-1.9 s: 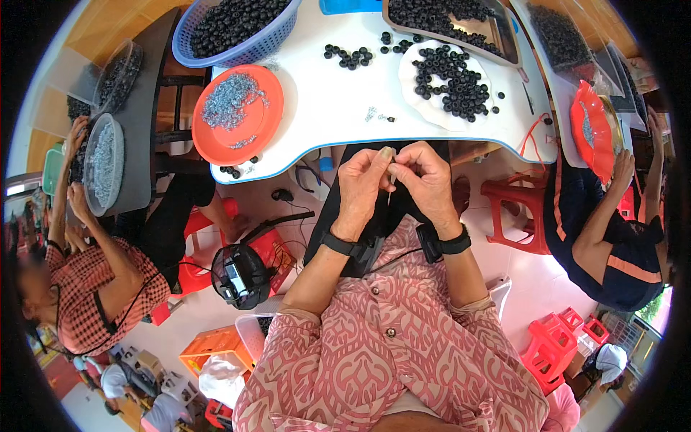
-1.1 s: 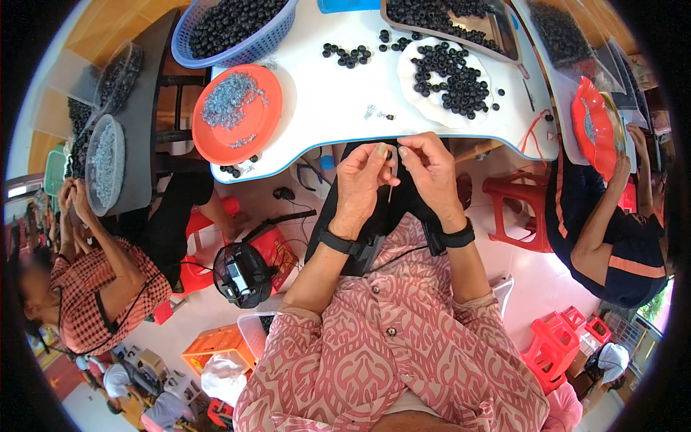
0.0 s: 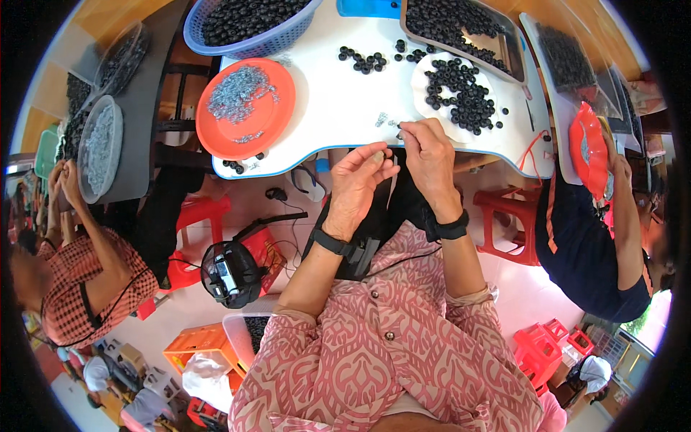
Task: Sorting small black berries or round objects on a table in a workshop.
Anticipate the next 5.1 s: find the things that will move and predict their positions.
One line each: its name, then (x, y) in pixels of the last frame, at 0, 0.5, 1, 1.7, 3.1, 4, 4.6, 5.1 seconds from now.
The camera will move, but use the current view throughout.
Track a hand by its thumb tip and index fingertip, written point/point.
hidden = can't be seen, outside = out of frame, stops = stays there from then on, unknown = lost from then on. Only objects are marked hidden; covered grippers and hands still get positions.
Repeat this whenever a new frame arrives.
black round bead: (387, 158) (385, 154) (383, 152) (389, 155) (396, 167) (390, 157) (394, 159) (401, 165)
thin metal tool: (392, 188) (389, 184) (388, 185) (389, 193) (388, 196) (389, 196) (389, 196) (388, 202)
small black insert: (399, 125) (399, 125) (399, 125) (399, 125) (399, 125) (399, 126) (403, 158) hidden
left hand: (378, 156)/(383, 145) (375, 156)/(381, 144) (375, 154)/(379, 142) (380, 158)/(387, 144) (391, 167)/(398, 154) (380, 159)/(388, 148) (382, 160)/(390, 149) (389, 164)/(398, 153)
right hand: (406, 133)/(407, 127) (389, 117)/(392, 114) (399, 116)/(400, 111) (406, 159)/(406, 154) (405, 164)/(407, 162) (406, 123)/(409, 118) (410, 162)/(408, 154) (413, 167)/(413, 161)

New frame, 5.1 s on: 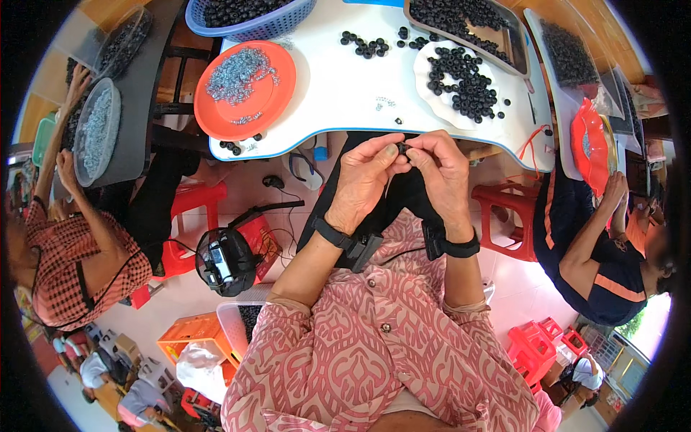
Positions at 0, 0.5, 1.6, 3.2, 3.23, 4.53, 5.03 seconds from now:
black round bead: (402, 149) (404, 153) (407, 155) (409, 158) (409, 158) (401, 161) (396, 163)
right hand: (414, 152)/(414, 145) (416, 153)/(416, 146) (416, 159)/(415, 147) (417, 159)/(420, 153) (417, 159)/(419, 154) (409, 168)/(410, 157) (419, 164)/(419, 152)

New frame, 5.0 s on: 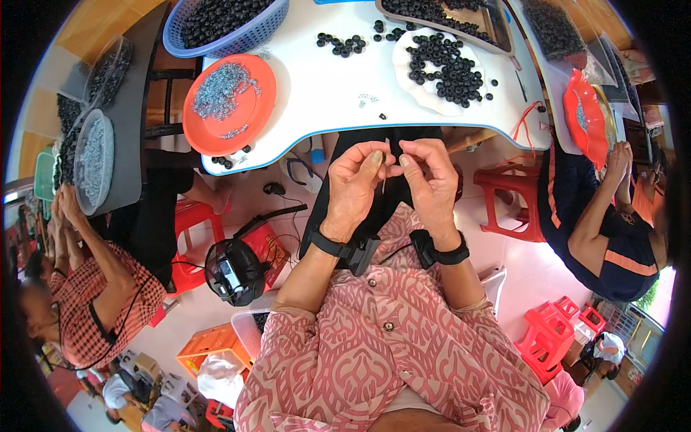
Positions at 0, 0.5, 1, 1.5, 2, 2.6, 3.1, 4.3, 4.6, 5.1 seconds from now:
black round bead: (384, 159) (394, 160) (401, 160) (403, 161) (403, 162) (405, 164) hidden hidden hidden hidden
left hand: (380, 153)/(388, 145) (388, 161)/(388, 149) (403, 169)/(399, 151) (403, 169)/(401, 153) (404, 170)/(401, 153) (402, 170)/(406, 154) (386, 163)/(394, 155) (395, 166)/(403, 173) (391, 158)/(401, 169) (390, 159)/(399, 172)
right hand: (407, 157)/(406, 145) (403, 162)/(402, 152) (412, 162)/(410, 155) (414, 162)/(414, 158) (415, 160)/(411, 157) (417, 163)/(416, 164) (405, 170)/(407, 166) (402, 181)/(404, 170) (404, 180)/(404, 170) (401, 178)/(399, 168)

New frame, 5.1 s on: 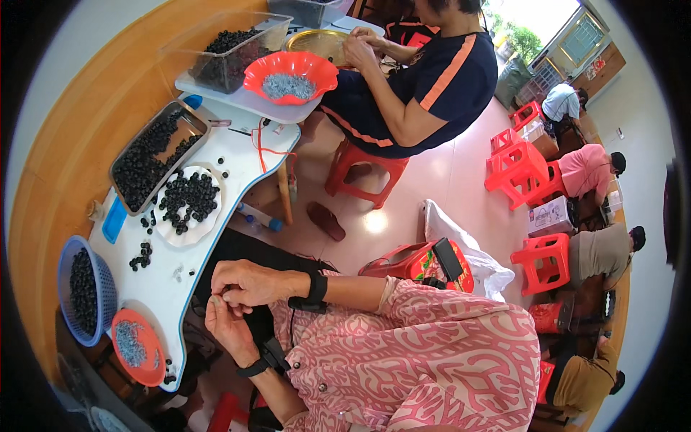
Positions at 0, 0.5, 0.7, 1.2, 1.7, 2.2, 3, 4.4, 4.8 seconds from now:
left hand: (213, 295)/(226, 293) (211, 300)/(226, 299) (210, 300)/(224, 296) (214, 298)/(222, 287) (223, 290)/(227, 277) (216, 298)/(221, 295) (219, 290)/(220, 277) (216, 290)/(226, 286) (215, 289)/(224, 285)
right hand: (229, 297)/(221, 294) (226, 299)/(220, 297) (227, 299)/(223, 297) (226, 292)/(222, 289) (229, 280)/(226, 278) (225, 292)/(220, 293) (225, 274)/(220, 278) (222, 283)/(221, 281) (219, 282)/(220, 281)

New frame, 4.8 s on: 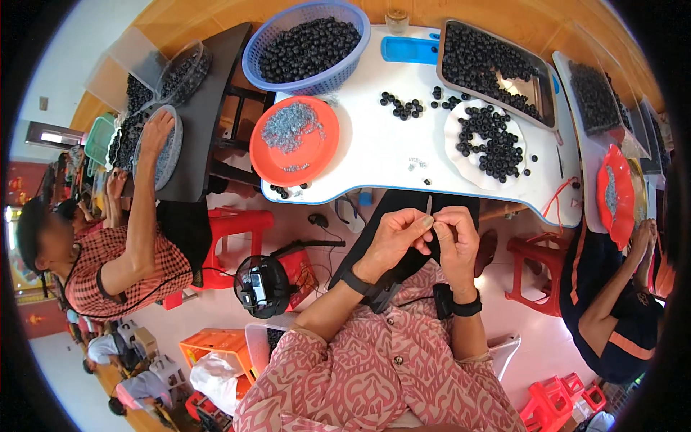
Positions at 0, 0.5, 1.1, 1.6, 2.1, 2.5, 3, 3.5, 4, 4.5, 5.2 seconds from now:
thin metal tool: (430, 205) (427, 219) (427, 216) (425, 222) (425, 228) (425, 225) (422, 231) (430, 222) (434, 220) hidden hidden
left hand: (428, 216)/(434, 223) (329, 86)/(335, 87) (354, 121)/(359, 118) (410, 190)/(414, 184) (424, 198)/(428, 188) (418, 194)/(427, 191) (423, 197)/(426, 187) (443, 167)/(447, 157) (445, 154)/(460, 152) (449, 126)/(466, 121) (455, 146)/(463, 139)
right hand: (440, 221)/(441, 222) (439, 222)/(441, 222) (438, 195)/(438, 188) (433, 185)/(435, 182) (432, 201)/(428, 201) (439, 199)/(434, 199) (434, 201)/(429, 195) (448, 201)/(449, 200) (440, 204)/(445, 201) (432, 194)/(435, 189) (432, 192)/(436, 188)

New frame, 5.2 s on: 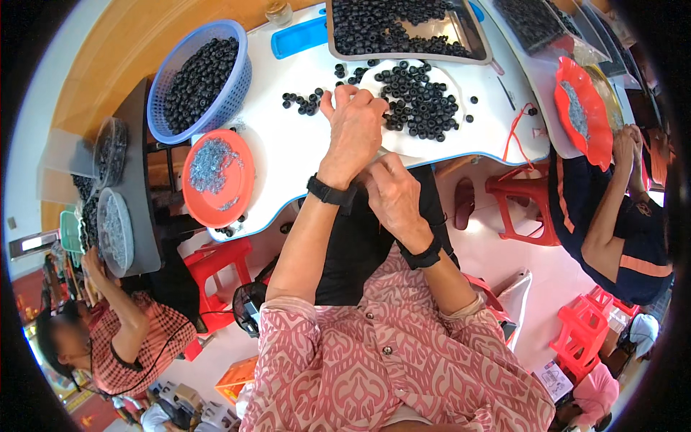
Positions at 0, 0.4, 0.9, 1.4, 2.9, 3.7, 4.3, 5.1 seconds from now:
thin metal tool: hidden hidden (369, 203) (360, 207) (356, 217) (357, 230) (361, 231) (361, 227)
black round bead: hidden (381, 112) (333, 188) (328, 192) (338, 192) (342, 197) (351, 199) (355, 194)
left hand: (377, 119)/(384, 108) (375, 120)/(381, 108) (323, 189)/(330, 176) (319, 195)/(326, 180) (326, 191)/(337, 180) (331, 194)/(342, 187) (343, 195)/(351, 189) (344, 196)/(353, 184)
right hand: (369, 176)/(370, 171) (373, 169)/(374, 165) (382, 169)/(379, 162) (359, 159)/(355, 155) (359, 174)/(354, 171) (349, 195)/(346, 191) (360, 202)/(357, 195) (375, 166)/(375, 156)

